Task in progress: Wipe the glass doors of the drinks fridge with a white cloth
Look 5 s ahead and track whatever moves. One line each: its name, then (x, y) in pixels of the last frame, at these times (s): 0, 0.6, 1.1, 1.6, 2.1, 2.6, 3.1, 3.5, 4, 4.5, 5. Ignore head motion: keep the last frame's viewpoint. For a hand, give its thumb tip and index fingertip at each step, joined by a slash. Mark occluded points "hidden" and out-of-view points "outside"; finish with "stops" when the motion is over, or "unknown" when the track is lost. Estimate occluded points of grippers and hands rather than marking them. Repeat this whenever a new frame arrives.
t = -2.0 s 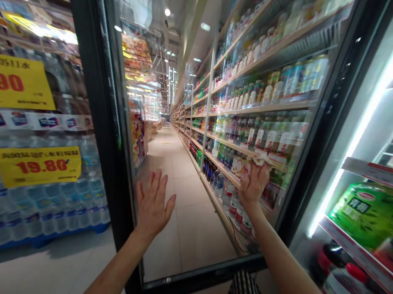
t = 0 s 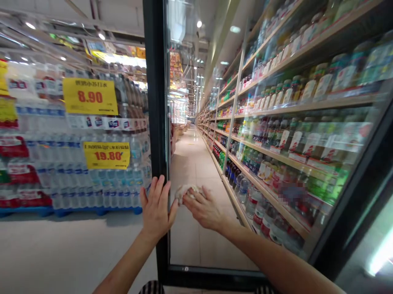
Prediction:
white cloth: (186, 193) (198, 175) (242, 181) (281, 164) (292, 171) (335, 138) (374, 114) (378, 85) (295, 74) (282, 29) outside
left hand: (175, 198)/(170, 181) (179, 200)/(172, 183) (212, 198)/(212, 180) (236, 196)/(240, 179) (244, 188)/(247, 170) (234, 160)/(235, 139) (227, 145)/(227, 123) (227, 123)/(226, 97) (229, 92)/(222, 64) (222, 57)/(210, 22) (184, 32)/outside
right hand: (193, 199)/(184, 190) (196, 195)/(188, 186) (240, 193)/(236, 184) (263, 192)/(259, 180) (287, 185)/(290, 169) (306, 156)/(313, 140) (329, 130)/(343, 113) (329, 108)/(341, 91) (298, 94)/(296, 75) (275, 59)/(273, 33) (208, 40)/(204, 14)

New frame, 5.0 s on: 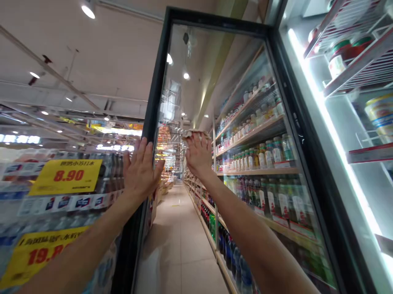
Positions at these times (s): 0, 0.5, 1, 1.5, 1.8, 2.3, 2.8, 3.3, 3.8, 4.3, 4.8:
white cloth: (196, 136) (201, 147) (255, 140) (287, 144) (303, 154) (250, 175) (280, 174) (226, 191) (251, 191) (276, 200) (246, 227)
left hand: (163, 161)/(152, 142) (174, 162)/(164, 143) (194, 165)/(185, 148) (207, 167)/(199, 150) (218, 171)/(210, 153) (221, 185)/(216, 165) (215, 202)/(210, 180) (197, 216)/(193, 193) (197, 218)/(194, 195) (198, 218)/(193, 195) (198, 221)/(194, 198)
right hand: (180, 157)/(177, 145) (203, 159)/(198, 149) (243, 156)/(242, 144) (273, 154)/(273, 143) (282, 164)/(282, 152) (260, 186)/(253, 173) (262, 192)/(260, 176) (232, 208)/(226, 195) (250, 212)/(245, 197) (262, 221)/(259, 203) (257, 243)/(249, 225)

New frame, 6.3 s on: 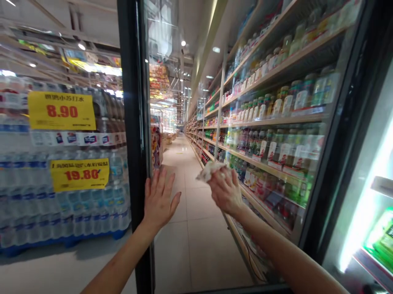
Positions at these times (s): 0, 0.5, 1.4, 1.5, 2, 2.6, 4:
white cloth: (211, 170) (239, 167) (265, 182) (306, 181) (272, 173) (303, 156) (266, 125)
left hand: (177, 191)/(173, 174) (178, 192)/(174, 174) (203, 186)/(202, 168) (203, 186)/(203, 168) unknown
right hand: (212, 186)/(206, 177) (224, 193)/(220, 181) (260, 196)/(259, 183) (276, 193)/(284, 181) (265, 189)/(267, 176) (273, 173)/(278, 159) (257, 145)/(256, 131)

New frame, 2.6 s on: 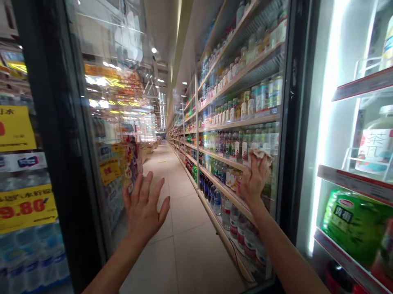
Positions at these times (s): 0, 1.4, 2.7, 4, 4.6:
white cloth: (260, 156) (223, 130) (258, 89) (82, 102) (171, 23)
left hand: (166, 196)/(161, 177) (154, 172)/(144, 150) unknown
right hand: (238, 175)/(240, 161) (218, 150)/(215, 136) (235, 109)/(238, 94) (107, 130)/(85, 116) (152, 62)/(145, 39)

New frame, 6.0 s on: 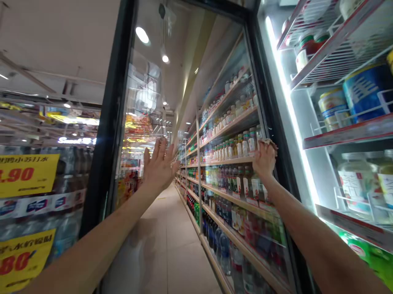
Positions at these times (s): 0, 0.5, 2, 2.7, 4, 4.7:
white cloth: (267, 145) (236, 155) (224, 196) (224, 208) (243, 243) (171, 256)
left hand: (178, 161)/(174, 144) (182, 182)/(180, 163) (191, 215)/(188, 194) (193, 230)/(190, 208) outside/(173, 288) outside
right hand: (249, 154)/(250, 144) (229, 172)/(227, 159) (231, 209)/(225, 196) (227, 227)/(222, 212) (226, 282)/(223, 261) outside

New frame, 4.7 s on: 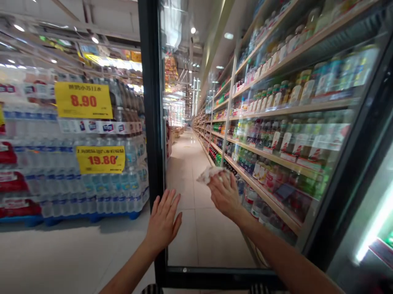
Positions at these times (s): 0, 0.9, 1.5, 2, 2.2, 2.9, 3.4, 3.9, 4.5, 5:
white cloth: (212, 174) (184, 216) (246, 172) (235, 182) (263, 162) (317, 161) (327, 150) (233, 147) (209, 113) (178, 140)
left hand: (179, 213)/(180, 196) (171, 212)/(170, 195) (201, 199)/(203, 182) (211, 185)/(212, 168) (215, 181)/(217, 164) (213, 178)/(215, 160) (205, 170)/(203, 151) (197, 168)/(192, 149) (177, 167)/(171, 145) (164, 164)/(153, 141)
right hand: (209, 201)/(203, 192) (191, 219)/(182, 211) (237, 196)/(233, 187) (238, 189)/(233, 181) (248, 184)/(244, 172) (289, 175)/(296, 161) (290, 163)/(301, 149) (243, 157)/(239, 143) (198, 144)/(195, 129) (187, 151)/(178, 142)

